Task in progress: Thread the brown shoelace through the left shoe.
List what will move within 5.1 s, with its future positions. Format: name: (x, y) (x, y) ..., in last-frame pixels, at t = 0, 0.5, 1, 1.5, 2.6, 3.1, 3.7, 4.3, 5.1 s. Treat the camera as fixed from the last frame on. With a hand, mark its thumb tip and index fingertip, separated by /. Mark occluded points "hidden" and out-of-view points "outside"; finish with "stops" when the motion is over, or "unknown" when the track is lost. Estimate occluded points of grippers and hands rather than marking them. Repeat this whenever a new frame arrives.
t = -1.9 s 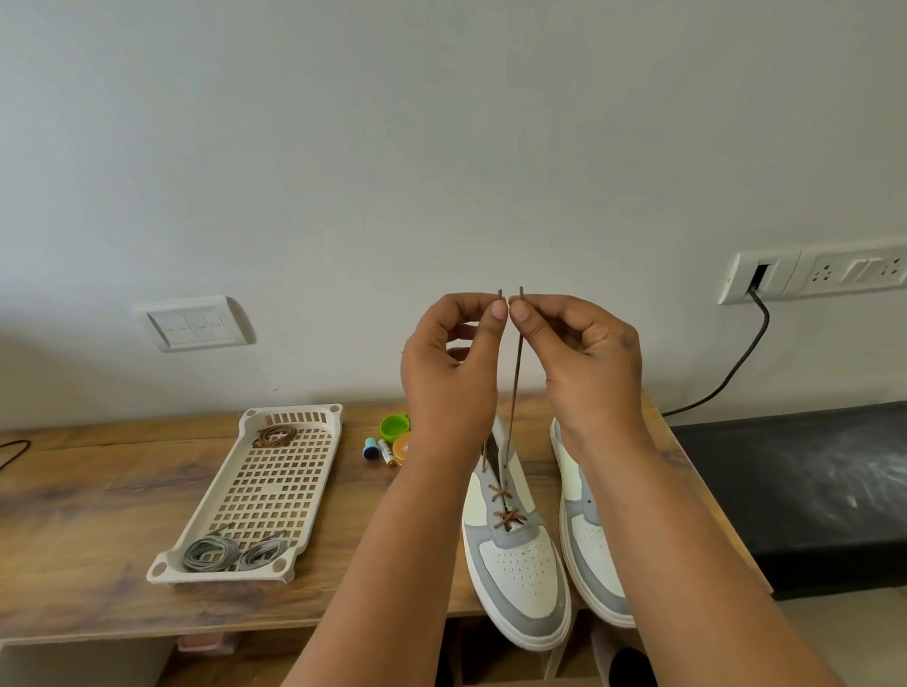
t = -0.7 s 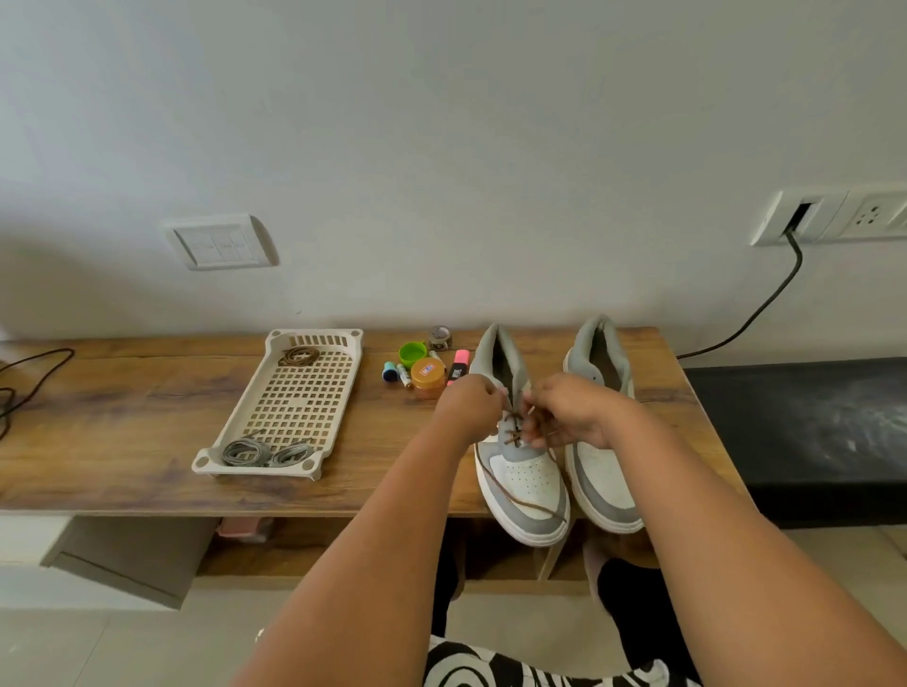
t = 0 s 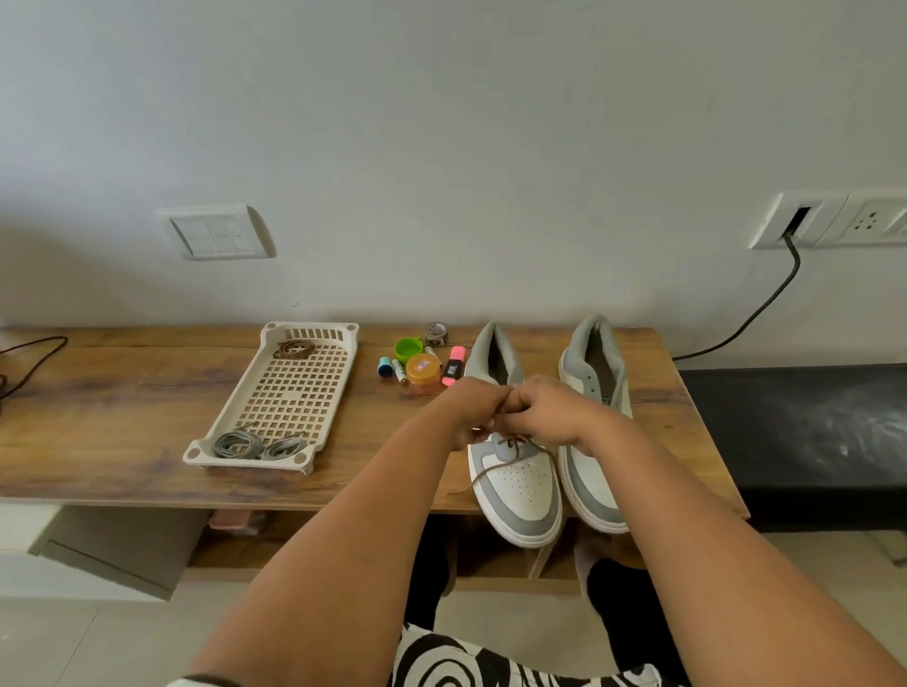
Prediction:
brown shoelace: (514, 439) (514, 418) (510, 408) (513, 416) (509, 410) (508, 410) (509, 411) (508, 411) (511, 425)
left hand: (508, 401)/(511, 409) (484, 382)/(501, 387) (501, 377)/(501, 379) (514, 383)/(513, 383) (511, 371)/(512, 391) (487, 425)/(472, 415) (491, 402)/(483, 401) (484, 403)/(476, 402) (506, 424)/(504, 424)
right hand: (486, 426)/(498, 438) (550, 354)/(534, 348) (529, 341)/(513, 335) (527, 375)/(521, 366) (508, 380)/(530, 399) (523, 393)/(528, 374) (513, 391)/(520, 396) (519, 389)/(524, 393) (502, 400)/(501, 411)

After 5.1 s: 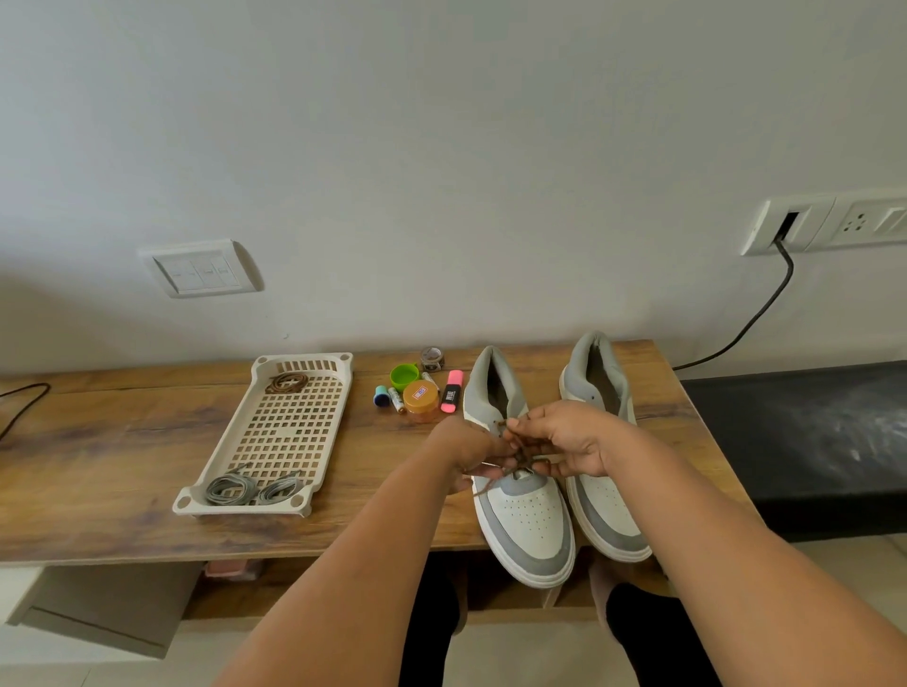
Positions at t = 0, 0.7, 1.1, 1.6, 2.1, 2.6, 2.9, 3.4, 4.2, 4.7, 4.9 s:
left hand: (511, 452)/(508, 453) (504, 410)/(498, 442) (496, 428)/(504, 437) (504, 421)/(512, 415) (502, 410)/(503, 408) (509, 403)/(508, 401) (512, 433)/(508, 434) (508, 415)/(507, 421) (497, 417)/(506, 397) (503, 418)/(506, 413) (502, 418)/(506, 416)
right hand: (505, 427)/(505, 438) (501, 440)/(504, 443) (514, 455)/(513, 442) (542, 411)/(542, 408) (513, 380)/(513, 378) (514, 388)/(512, 394) (515, 412)/(520, 398) (516, 430)/(525, 430) (548, 440)/(529, 405) (548, 451)/(544, 425) (551, 456)/(534, 409)

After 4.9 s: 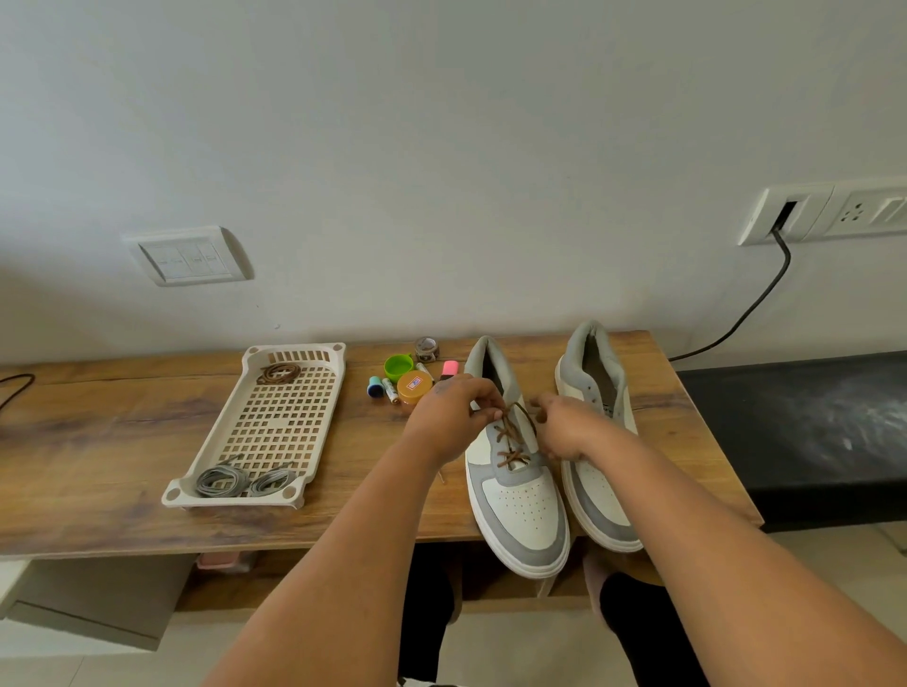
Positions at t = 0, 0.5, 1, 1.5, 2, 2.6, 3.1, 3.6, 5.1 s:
brown shoelace: (509, 429) (506, 427) (507, 427) (506, 427) (505, 426) (504, 426) (506, 428) (503, 429) (489, 433)
left hand: (498, 408)/(502, 406) (496, 411)/(501, 404) (500, 413)/(497, 406) (496, 414)/(495, 408) (498, 417)/(494, 411) (498, 414)/(494, 408) (499, 414)/(494, 410) (494, 411)/(495, 410) (482, 369)/(494, 368)
right hand: (548, 446)/(530, 400) (515, 408)/(513, 404) (504, 398)/(511, 397) (505, 391)/(508, 398) (498, 396)/(501, 398) (499, 399)/(499, 397) (501, 403)/(502, 396) (483, 442)/(504, 431) (475, 453)/(476, 455)

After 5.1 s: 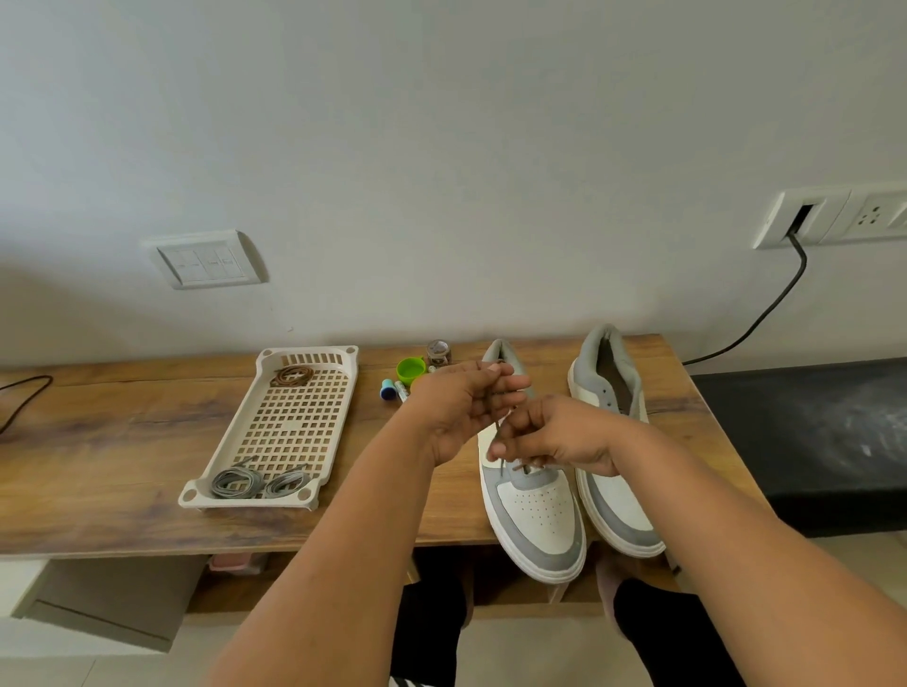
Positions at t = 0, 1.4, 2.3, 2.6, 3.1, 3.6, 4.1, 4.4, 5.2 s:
left hand: (498, 372)/(511, 371) (513, 417)/(509, 414) (512, 422)/(506, 415) (516, 424)/(507, 418) (517, 432)/(503, 424) (523, 425)/(507, 429) (510, 433)/(502, 428) (503, 427)/(495, 419) (511, 420)/(513, 412)
right hand: (492, 456)/(492, 458) (514, 396)/(520, 389) (517, 401)/(517, 397) (517, 403)/(519, 400) (518, 406)/(518, 404) (516, 407)/(518, 403) (517, 406)/(519, 402) (517, 409)/(517, 403) (531, 430)/(524, 427)

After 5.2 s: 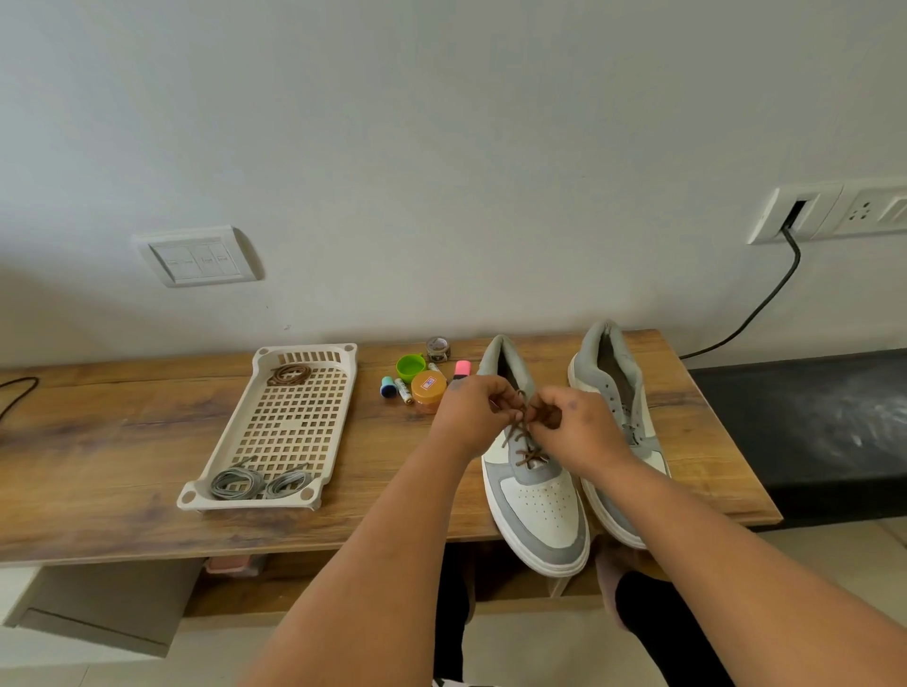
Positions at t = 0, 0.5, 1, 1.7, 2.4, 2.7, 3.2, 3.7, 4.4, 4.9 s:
left hand: (515, 416)/(517, 407) (515, 408)/(516, 407) (516, 407)/(516, 406) (498, 390)/(508, 376) (520, 391)/(518, 405) (511, 383)/(509, 387) (501, 381)/(506, 383) (500, 416)/(488, 406) (504, 405)/(504, 404) (517, 406)/(515, 399)
right hand: (535, 425)/(529, 423) (514, 418)/(525, 417) (511, 418)/(521, 421) (548, 472)/(549, 464) (554, 435)/(566, 443) (561, 451)/(573, 449) (560, 440)/(569, 449) (562, 445)/(567, 452) (579, 469)/(580, 477) (537, 412)/(539, 400)

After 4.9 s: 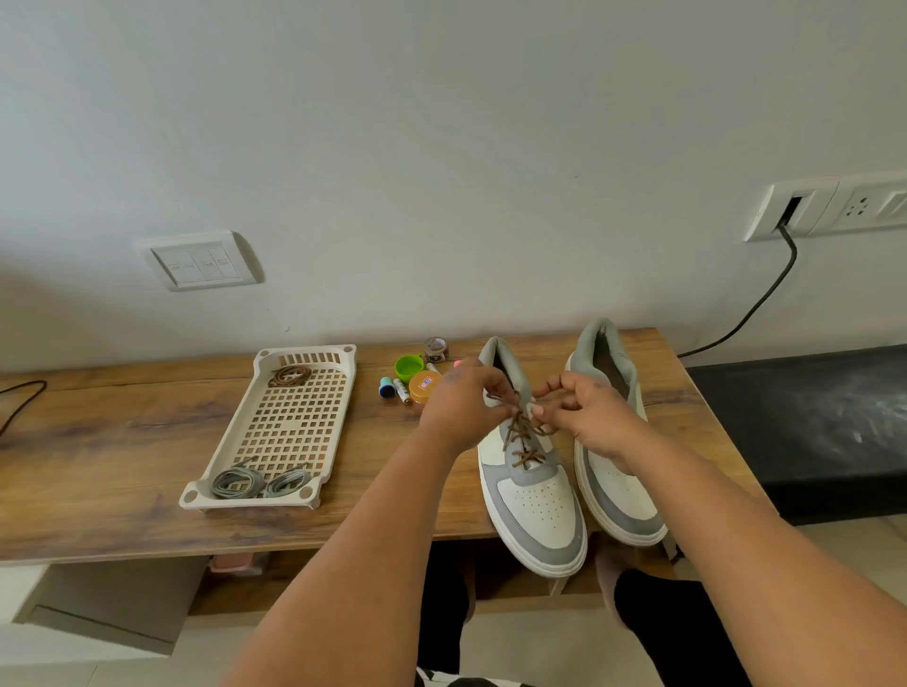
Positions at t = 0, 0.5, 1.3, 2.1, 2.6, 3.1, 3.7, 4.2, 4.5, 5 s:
right hand: (530, 411)/(533, 399) (523, 414)/(525, 407) (517, 412)/(527, 428) (517, 413)/(521, 426) (515, 414)/(522, 417) (514, 427)/(520, 416) (518, 414)/(518, 396) (517, 397)/(521, 401) (517, 372)/(526, 380) (515, 425)/(529, 421)

